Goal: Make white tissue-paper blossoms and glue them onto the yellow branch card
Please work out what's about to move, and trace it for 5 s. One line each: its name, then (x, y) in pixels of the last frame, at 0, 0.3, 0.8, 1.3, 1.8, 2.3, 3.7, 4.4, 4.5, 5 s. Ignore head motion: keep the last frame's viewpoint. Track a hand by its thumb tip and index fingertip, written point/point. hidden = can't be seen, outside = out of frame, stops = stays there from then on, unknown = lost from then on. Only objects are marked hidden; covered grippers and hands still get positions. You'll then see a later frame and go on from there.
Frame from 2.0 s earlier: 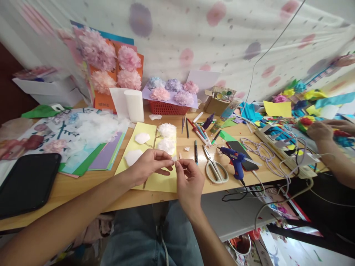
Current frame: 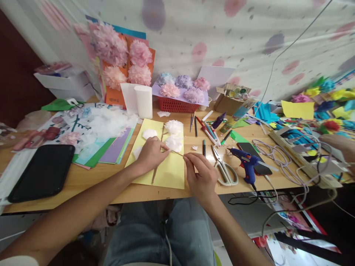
wooden craft stick: (179, 154) (175, 149) (173, 146) (175, 145) (195, 162) (190, 162) (191, 174) stops
small white tissue piece: hidden hidden hidden hidden hidden (100, 120) (178, 150) (176, 151) (176, 150) (180, 152)
left hand: (168, 150)/(168, 151) (164, 154)/(163, 143) (165, 156)/(163, 144) (166, 157)/(163, 144) (166, 158)/(164, 143) (99, 118)/(100, 121) (184, 147)/(179, 148) (177, 149)/(178, 148) (178, 149)/(179, 147) (180, 152)/(179, 150)
right hand: (189, 158)/(181, 158) (182, 146)/(176, 151) (177, 141)/(175, 148) (182, 141)/(178, 146) (201, 177)/(193, 169) (190, 179)/(186, 175) (181, 148)/(180, 151) (183, 155)/(177, 151) (184, 155)/(177, 151) (188, 151)/(183, 147)

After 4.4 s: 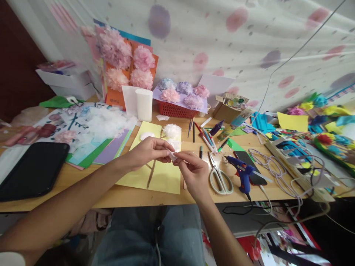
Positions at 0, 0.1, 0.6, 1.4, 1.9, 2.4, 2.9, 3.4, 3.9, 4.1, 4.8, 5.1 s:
wooden craft stick: (185, 183) (185, 183) (185, 183) (185, 183) (185, 183) (185, 183) (185, 183) (185, 183) (185, 183) (187, 185) (182, 160) (182, 160)
small white tissue piece: (172, 156) (173, 156) (177, 157) (175, 156) (176, 154) (176, 170) (183, 169) (180, 168) (170, 151) stops
left hand: (173, 154)/(175, 153) (174, 154)/(175, 152) (177, 157)/(175, 155) (178, 157)/(175, 157) (180, 160)/(179, 157) (181, 173)/(179, 174) (186, 174)/(181, 176) (181, 167)/(177, 170) (168, 151)/(169, 152) stops
right hand: (179, 161)/(173, 157) (180, 160)/(173, 157) (184, 157)/(180, 153) (177, 157)/(175, 159) (182, 155)/(175, 156) (178, 169)/(177, 171) (184, 169)/(182, 174) (185, 171)/(182, 173) (180, 206)/(181, 187) (190, 208)/(180, 201) (189, 165)/(184, 166) (189, 162)/(183, 163)

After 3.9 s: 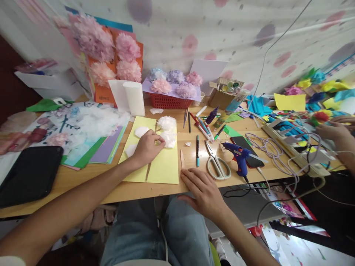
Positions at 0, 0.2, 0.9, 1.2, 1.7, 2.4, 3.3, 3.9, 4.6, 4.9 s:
wooden craft stick: (182, 160) (182, 173) (174, 149) (174, 148) (169, 142) (184, 145) (171, 138) (175, 136) (194, 137) (203, 150)
left hand: (164, 143)/(164, 144) (163, 143)/(164, 143) (163, 143)/(164, 144) (164, 144)/(164, 145) (158, 144)/(160, 138) (159, 152)/(160, 141) (159, 152)/(160, 142) (160, 152)/(161, 142) (158, 152)/(159, 139) (176, 155)/(174, 143)
right hand: (180, 194)/(178, 177) (189, 195)/(179, 190) (184, 154)/(179, 155) (184, 151)/(177, 152) (174, 137)/(172, 145) (193, 144)/(189, 147) (176, 129)/(175, 139) (181, 128)/(179, 136) (210, 130)/(205, 137) (226, 145)/(220, 151)

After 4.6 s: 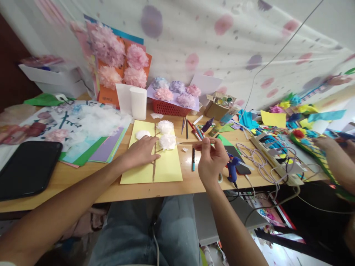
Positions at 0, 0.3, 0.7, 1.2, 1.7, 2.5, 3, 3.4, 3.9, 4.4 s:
wooden craft stick: (193, 143) (201, 156) (201, 163) (218, 177) (217, 177) (201, 185) (185, 203) (177, 190) (177, 191) (170, 194)
left hand: (158, 155)/(159, 142) (176, 158)/(175, 148) (181, 161)/(182, 163) (185, 178)/(181, 187) (206, 249)/(208, 246) (187, 187)/(185, 189) (166, 191)/(170, 196) (164, 179)/(166, 181) (160, 179)/(165, 184) (164, 175)/(165, 184)
right hand: (208, 139)/(203, 144) (222, 152)/(216, 157) (223, 159)/(219, 165) (254, 173)/(247, 179) (244, 172)/(238, 176) (225, 179)/(217, 182) (195, 210)/(187, 212) (188, 196)/(183, 210) (189, 202)/(185, 216) (180, 204)/(177, 219)

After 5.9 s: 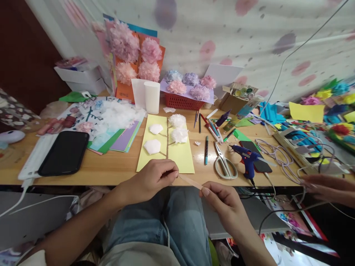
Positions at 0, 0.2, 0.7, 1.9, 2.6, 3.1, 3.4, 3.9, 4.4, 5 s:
wooden craft stick: (191, 182) (190, 183) (208, 163) (194, 154) hidden hidden hidden hidden hidden hidden
small white tissue piece: hidden hidden hidden (108, 120) (183, 149) (184, 145) (183, 146) (183, 149) (183, 148) (184, 151)
left hand: (178, 173)/(172, 183) (178, 172)/(175, 183) (167, 190)/(157, 198) (106, 121)/(108, 124) (189, 146)/(185, 148) (186, 144)/(184, 149) (186, 143)/(184, 148) (187, 149)/(184, 152) stops
right hand: (202, 188)/(201, 201) (202, 188)/(200, 200) (213, 173)/(210, 171) (197, 161)/(197, 161) (186, 146)/(185, 147) (189, 146)/(188, 144) (188, 149)/(185, 147) (185, 148)/(184, 147) (183, 148)/(184, 147) (187, 149)/(186, 151)

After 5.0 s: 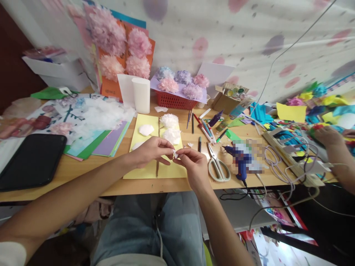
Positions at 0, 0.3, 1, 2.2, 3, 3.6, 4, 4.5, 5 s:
wooden craft stick: hidden hidden (185, 149) (185, 149) (185, 161) (181, 149) (179, 146) (177, 145) (177, 143)
small white tissue piece: (175, 154) (175, 156) (177, 156) (170, 144) (170, 143) (170, 143) stops
left hand: (177, 154)/(176, 155) (180, 154)/(175, 157) (180, 158)/(176, 161) (169, 147)/(166, 151) (168, 145)/(166, 147) (167, 144)/(167, 147) (167, 145)/(166, 148) (168, 145)/(167, 149) (166, 150)/(164, 140)
right hand: (179, 153)/(177, 154) (180, 154)/(178, 154) (178, 155)/(176, 159) (191, 191)/(188, 178) (196, 159)/(198, 162) (185, 142)/(184, 151) (186, 147)/(181, 148) (183, 146)/(179, 147) (182, 140)/(179, 146)

